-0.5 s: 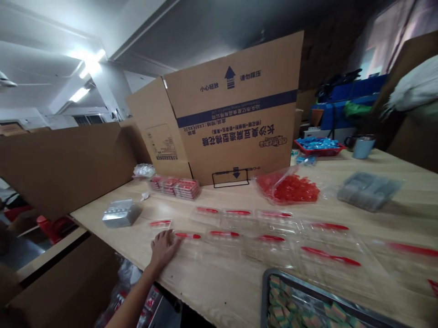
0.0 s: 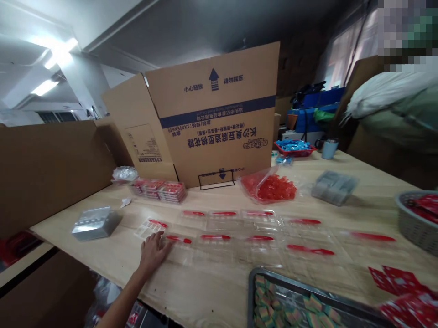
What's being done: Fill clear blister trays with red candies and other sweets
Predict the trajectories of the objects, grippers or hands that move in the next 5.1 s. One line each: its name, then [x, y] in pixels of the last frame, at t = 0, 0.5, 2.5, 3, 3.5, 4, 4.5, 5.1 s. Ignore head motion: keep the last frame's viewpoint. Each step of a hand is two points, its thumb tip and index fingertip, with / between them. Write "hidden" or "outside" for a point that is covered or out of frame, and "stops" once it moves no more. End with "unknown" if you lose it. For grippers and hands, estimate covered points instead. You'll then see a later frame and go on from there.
metal tray of striped candies: [311, 305] [311, 305] [331, 325] outside stops
bunch of red sachets: hidden hidden hidden [353, 294] outside outside stops
left hand: [171, 240]/[165, 233] [175, 240]/[167, 234] [291, 310]/[284, 276] [334, 284]/[300, 247] [423, 260]/[419, 267] [380, 250]/[372, 259] [286, 214]/[289, 212] [372, 270]/[386, 276]

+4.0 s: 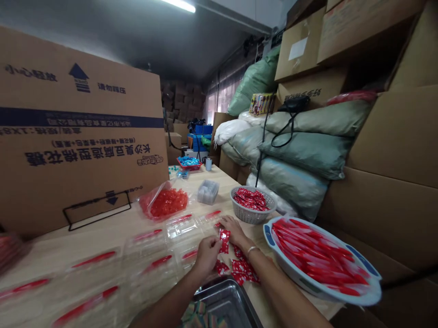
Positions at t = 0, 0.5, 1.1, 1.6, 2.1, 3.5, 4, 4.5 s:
bunch of red sachets: [241, 267] [241, 267] [241, 267] [241, 267] [248, 269] [244, 268] [254, 285] [198, 285]
red patterned sachet: hidden hidden hidden [202, 262] hidden [210, 271] stops
left hand: [222, 240]/[219, 249] [170, 235]/[174, 231] [218, 259]/[224, 259] [203, 266]/[204, 262] [230, 270]/[234, 277] [178, 273]/[183, 272] [250, 279]/[249, 274] outside
right hand: [219, 227]/[216, 224] [190, 223]/[189, 221] [253, 257]/[250, 262] [245, 242]/[241, 236] [262, 267]/[257, 261] [238, 256]/[234, 257] [265, 287]/[261, 280] [199, 272]/[193, 268]

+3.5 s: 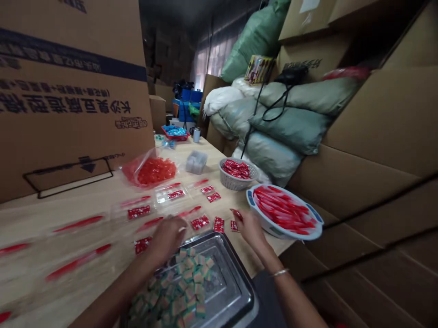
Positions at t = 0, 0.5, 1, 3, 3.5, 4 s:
bunch of red sachets: [234, 221] [238, 234] [196, 235] hidden hidden hidden
left hand: [172, 231]/[176, 230] [233, 231]/[232, 228] [76, 305]/[92, 297] outside outside [99, 295]/[102, 270]
right hand: [225, 215]/[221, 216] [244, 235]/[240, 231] [192, 229]/[186, 227] unknown

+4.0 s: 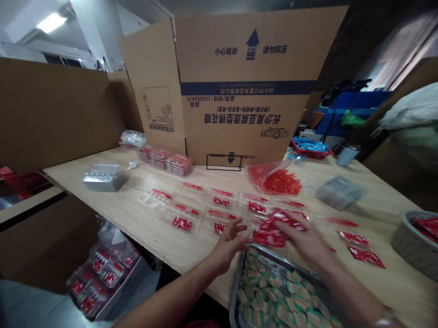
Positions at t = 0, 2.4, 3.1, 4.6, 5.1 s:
green and tan candy pieces: hidden hidden hidden outside [287, 300]
left hand: [245, 236]/[242, 223] [224, 227]/[233, 216] [277, 269]/[276, 272] outside/[302, 325] [297, 316]/[288, 305]
right hand: [266, 221]/[264, 210] outside [316, 285]/[309, 284] outside [305, 301]/[298, 301]

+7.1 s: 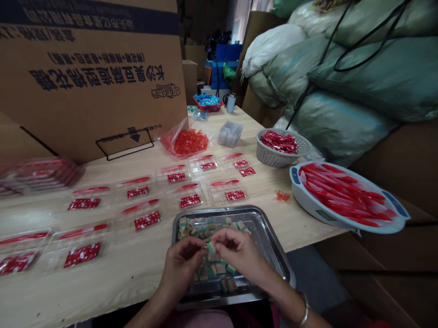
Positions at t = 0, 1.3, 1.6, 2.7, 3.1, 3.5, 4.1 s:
green and tan candy pieces: [209, 246] [216, 201] [215, 197] [218, 200] stops
green and tan candy pieces: hidden hidden hidden [195, 228] [194, 228] [197, 234] [205, 240]
left hand: [207, 252]/[204, 248] [195, 238]/[189, 224] [204, 230]/[207, 233] [192, 235]/[196, 228] [191, 234]/[195, 229] [195, 236]/[196, 236] [206, 248]/[203, 242]
right hand: [217, 241]/[211, 241] [219, 200]/[214, 202] [220, 198]/[215, 197] [209, 234]/[205, 233] [204, 232]/[200, 229] [207, 241]/[206, 240] [205, 242]/[209, 243]

